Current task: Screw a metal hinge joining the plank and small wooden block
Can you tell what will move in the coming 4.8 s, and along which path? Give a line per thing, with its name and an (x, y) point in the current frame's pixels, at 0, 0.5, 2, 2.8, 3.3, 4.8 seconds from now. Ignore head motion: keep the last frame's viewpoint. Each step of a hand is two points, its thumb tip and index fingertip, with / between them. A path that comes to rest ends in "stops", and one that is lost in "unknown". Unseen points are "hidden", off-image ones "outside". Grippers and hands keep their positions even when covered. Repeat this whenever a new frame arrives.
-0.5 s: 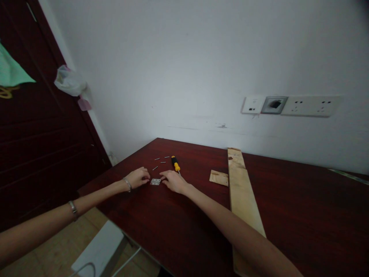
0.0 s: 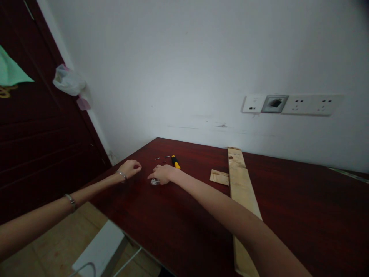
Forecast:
metal hinge: (155, 182) (154, 182) (157, 178) (157, 178) (174, 167) (237, 156)
left hand: (140, 167)/(141, 169) (137, 162)/(137, 164) (149, 174)/(149, 176) (156, 176)/(153, 179) (175, 164)/(173, 167) (238, 153)/(235, 155)
right hand: (159, 182)/(148, 180) (158, 182)/(151, 183) (160, 184)/(157, 176) (160, 183)/(157, 174) (179, 169)/(175, 163) (241, 153)/(241, 146)

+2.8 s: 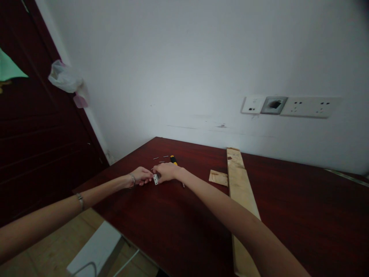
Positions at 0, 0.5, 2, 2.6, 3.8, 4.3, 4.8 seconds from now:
metal hinge: (156, 178) (173, 167) (236, 157) stops
left hand: (154, 177)/(151, 180) (174, 164)/(172, 167) (237, 154)/(235, 156) (237, 157)/(232, 157) (237, 155)/(232, 154) (239, 162)/(232, 160) (236, 160)/(234, 161)
right hand: (158, 184)/(155, 175) (178, 170)/(174, 163) (241, 154)/(241, 147) (239, 154)/(240, 147) (239, 153)/(238, 152) (235, 155)/(234, 152) (235, 154)/(234, 150)

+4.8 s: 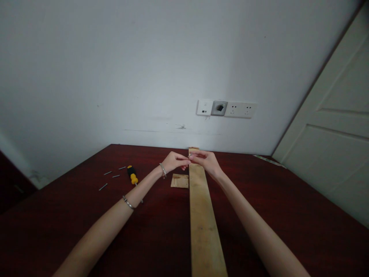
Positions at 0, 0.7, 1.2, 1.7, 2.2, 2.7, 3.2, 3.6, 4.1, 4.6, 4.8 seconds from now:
left hand: (192, 163)/(191, 164) (190, 164)/(189, 168) (186, 157)/(185, 158) (190, 158)/(190, 158) (188, 160)/(188, 161) (186, 159)/(187, 159) (189, 157)/(188, 157) (190, 156)/(191, 157) (188, 160)/(188, 158) (190, 169)/(191, 157) (188, 170)/(189, 160)
right hand: (190, 158)/(190, 154) (189, 160)/(189, 155) (191, 157)/(193, 156) (188, 157)/(189, 156) (199, 147)/(198, 150) (192, 154)/(191, 155) (188, 157)/(190, 159) (190, 157)/(190, 159) (192, 158)/(191, 157) (191, 161)/(189, 156) (189, 162)/(189, 157)

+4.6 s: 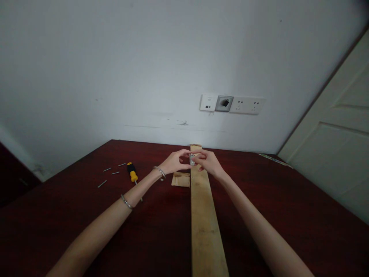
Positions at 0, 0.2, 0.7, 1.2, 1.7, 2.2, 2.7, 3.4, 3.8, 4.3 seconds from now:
metal hinge: (193, 159) (190, 161) (190, 174) (192, 178) stops
left hand: (191, 168)/(193, 156) (189, 168)/(190, 158) (188, 180)/(189, 171) (189, 185)/(191, 175) (190, 186)/(192, 178) (191, 186)/(191, 180) (190, 186)/(191, 180) (189, 188)/(192, 177) stops
right hand: (193, 159)/(191, 154) (191, 160)/(190, 155) (194, 178)/(192, 171) (199, 179)/(196, 176) (198, 178)/(196, 177) (194, 183)/(192, 176) stops

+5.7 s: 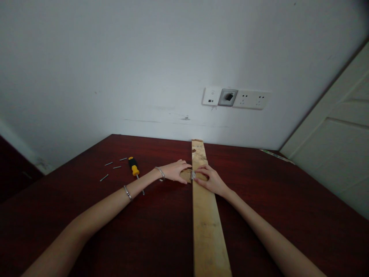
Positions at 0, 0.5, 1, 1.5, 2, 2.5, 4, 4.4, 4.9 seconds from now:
left hand: (186, 185)/(193, 168) (187, 186)/(193, 168) (190, 184)/(193, 172) (191, 184)/(192, 173) (190, 183)/(191, 173) (190, 183)/(191, 174) (135, 155)/(139, 156) (103, 176)/(103, 177) (102, 180)/(101, 181)
right hand: (196, 179)/(194, 173) (196, 179)/(194, 172) (196, 179)/(194, 172) (196, 179)/(194, 172) (197, 179)/(193, 172) (197, 180)/(194, 172) (205, 170)/(202, 170) stops

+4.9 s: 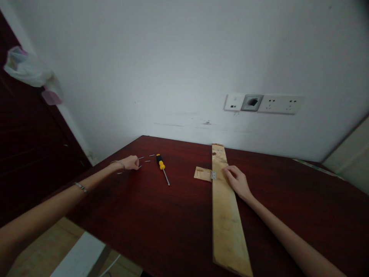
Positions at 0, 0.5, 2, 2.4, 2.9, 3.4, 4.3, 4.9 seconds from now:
silver screw: (139, 167) (144, 151) (216, 166) (216, 166) (215, 170) stops
left hand: (137, 169)/(136, 169) (143, 154)/(142, 153) (215, 167)/(215, 168) (215, 167)/(216, 167) (209, 157)/(211, 158) (208, 158)/(210, 159) (207, 159)/(210, 160) (207, 172)/(208, 164)
right hand: (226, 170)/(223, 172) (225, 169)/(223, 172) (219, 166)/(218, 166) (219, 166)/(218, 167) (217, 168)/(216, 169) (216, 170)/(216, 170) (216, 172)/(215, 171) (219, 171)/(215, 168)

